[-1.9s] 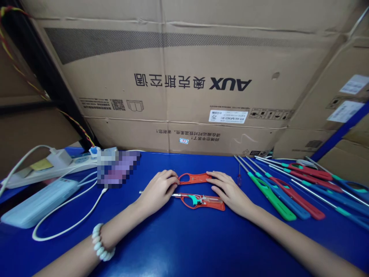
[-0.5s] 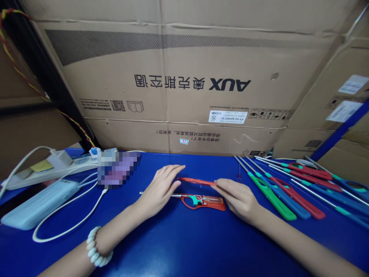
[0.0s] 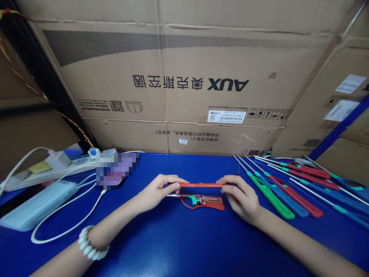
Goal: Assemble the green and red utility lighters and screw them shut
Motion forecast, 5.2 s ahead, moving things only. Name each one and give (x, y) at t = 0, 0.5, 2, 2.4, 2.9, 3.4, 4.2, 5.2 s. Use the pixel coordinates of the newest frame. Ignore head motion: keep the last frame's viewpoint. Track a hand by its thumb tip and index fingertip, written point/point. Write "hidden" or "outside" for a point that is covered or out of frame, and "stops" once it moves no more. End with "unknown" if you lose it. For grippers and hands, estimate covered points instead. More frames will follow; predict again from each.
red lighter casing half: (201, 185) (203, 190) (202, 197) (202, 199) (202, 199) (202, 199) (202, 200) (199, 193)
left hand: (183, 184)/(190, 187) (183, 186)/(186, 185) (182, 196)/(181, 195) (181, 195)/(182, 196) (181, 195)/(181, 197) (182, 196)/(182, 198) (181, 196)/(183, 197) (184, 192)/(181, 196)
right hand: (229, 189)/(220, 193) (212, 198)/(206, 183) (214, 201)/(208, 194) (214, 202)/(208, 196) (213, 203)/(208, 197) (214, 204)/(209, 197) (207, 207)/(209, 201) (207, 200)/(214, 201)

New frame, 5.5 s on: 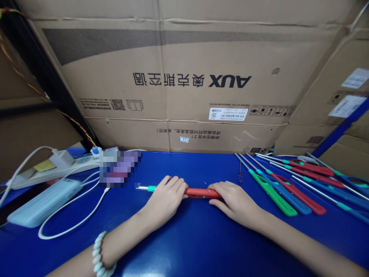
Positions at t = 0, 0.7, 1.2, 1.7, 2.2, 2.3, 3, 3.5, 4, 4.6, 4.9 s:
red utility lighter with metal nozzle: (193, 193) (193, 203) (193, 203) (197, 208) (204, 188) (207, 185) (200, 202) (200, 200) (200, 204) stops
red lighter casing half: (200, 192) (198, 203) (198, 204) (199, 208) (205, 188) (208, 185) (202, 202) (202, 200) (201, 203) stops
left hand: (188, 192)/(184, 193) (186, 199)/(186, 203) (187, 199)/(186, 205) (190, 200)/(190, 209) (186, 189)/(187, 173) (182, 184)/(183, 169) (193, 199)/(188, 204) (195, 202)/(184, 201) (192, 202)/(182, 208) (195, 201)/(186, 206) (195, 203)/(188, 211)
right hand: (210, 199)/(209, 194) (201, 207)/(207, 209) (200, 207)/(205, 206) (200, 206)/(201, 205) (210, 191)/(212, 191) (213, 189)/(214, 188) (211, 199)/(209, 204) (207, 205)/(210, 206) (204, 208)/(211, 209) stops

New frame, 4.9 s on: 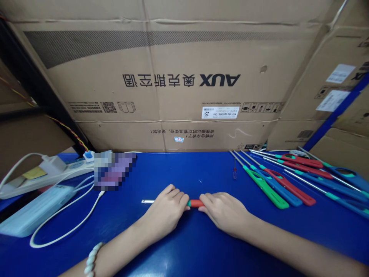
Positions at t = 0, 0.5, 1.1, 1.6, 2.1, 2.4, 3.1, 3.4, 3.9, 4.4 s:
red utility lighter with metal nozzle: (195, 203) (194, 198) (191, 201) (186, 201) (187, 206) (187, 205) stops
tiny silver screw: (201, 182) (201, 182) (201, 182) (201, 183) (202, 192) (200, 198) hidden hidden hidden hidden
left hand: (190, 202)/(183, 210) (186, 195)/(180, 200) (189, 204)/(195, 198) (184, 204)/(192, 198) (191, 209)/(194, 204) (192, 207)/(194, 203) (192, 206)/(195, 200) (192, 206)/(194, 201) (195, 208)/(196, 205) (194, 206)/(201, 198)
right hand: (199, 207)/(207, 209) (199, 205)/(204, 202) (199, 202)/(198, 194) (206, 186)/(200, 185) (204, 191)/(203, 196) (203, 198)/(203, 204) (203, 199)/(203, 205) (202, 202)/(204, 205) (200, 202)/(204, 205) (234, 172)/(224, 168)

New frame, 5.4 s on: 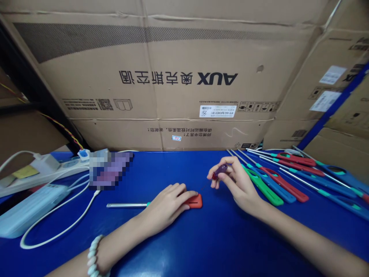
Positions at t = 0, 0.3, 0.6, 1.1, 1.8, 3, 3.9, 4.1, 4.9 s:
red utility lighter with metal nozzle: (186, 202) (186, 202) (186, 203) (193, 211) (196, 211) (193, 204) stops
red lighter casing half: (194, 202) (194, 202) (194, 203) (201, 212) (204, 212) (201, 204) stops
small purple-handled screwdriver: (219, 172) (217, 179) (215, 181) (216, 187) (213, 190) (215, 184) (214, 181) (216, 183) (217, 185)
left hand: (191, 204)/(198, 194) (191, 205)/(198, 197) (192, 206)/(198, 198) (196, 216)/(205, 207) (197, 216)/(207, 210) (188, 207)/(200, 204) stops
right hand: (221, 171)/(221, 170) (218, 180)/(217, 176) (216, 181)/(214, 179) (209, 191)/(207, 183) (215, 189)/(200, 185) (214, 184)/(205, 175) (215, 179)/(206, 175) (212, 183)/(212, 182) (211, 186)/(211, 187)

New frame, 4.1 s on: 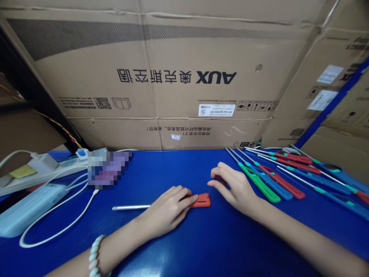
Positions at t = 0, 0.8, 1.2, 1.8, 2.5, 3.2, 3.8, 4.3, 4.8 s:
small purple-handled screwdriver: (215, 182) (215, 183) (216, 181) (215, 182) (213, 182) (215, 180) (215, 176) (217, 177) (219, 170)
right hand: (211, 181)/(210, 180) (210, 184)/(209, 185) (210, 181)/(209, 182) (209, 184)/(207, 180) (216, 182)/(201, 178) (208, 185)/(212, 184) (216, 177)/(205, 169) (213, 178)/(212, 181) (216, 171)/(217, 171)

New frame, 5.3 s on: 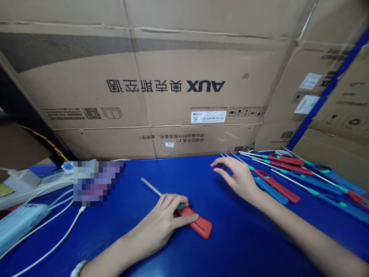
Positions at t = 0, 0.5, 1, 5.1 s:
red utility lighter with metal nozzle: (184, 213) (214, 221) (239, 197) (238, 181)
red lighter casing half: (196, 222) (222, 235) (245, 209) (242, 186)
left hand: (177, 215)/(200, 216) (186, 243)/(208, 227) (185, 231)/(199, 221) unknown
right hand: (217, 168)/(214, 168) (199, 213)/(199, 207) (229, 180)/(223, 179) (209, 188)/(206, 192)

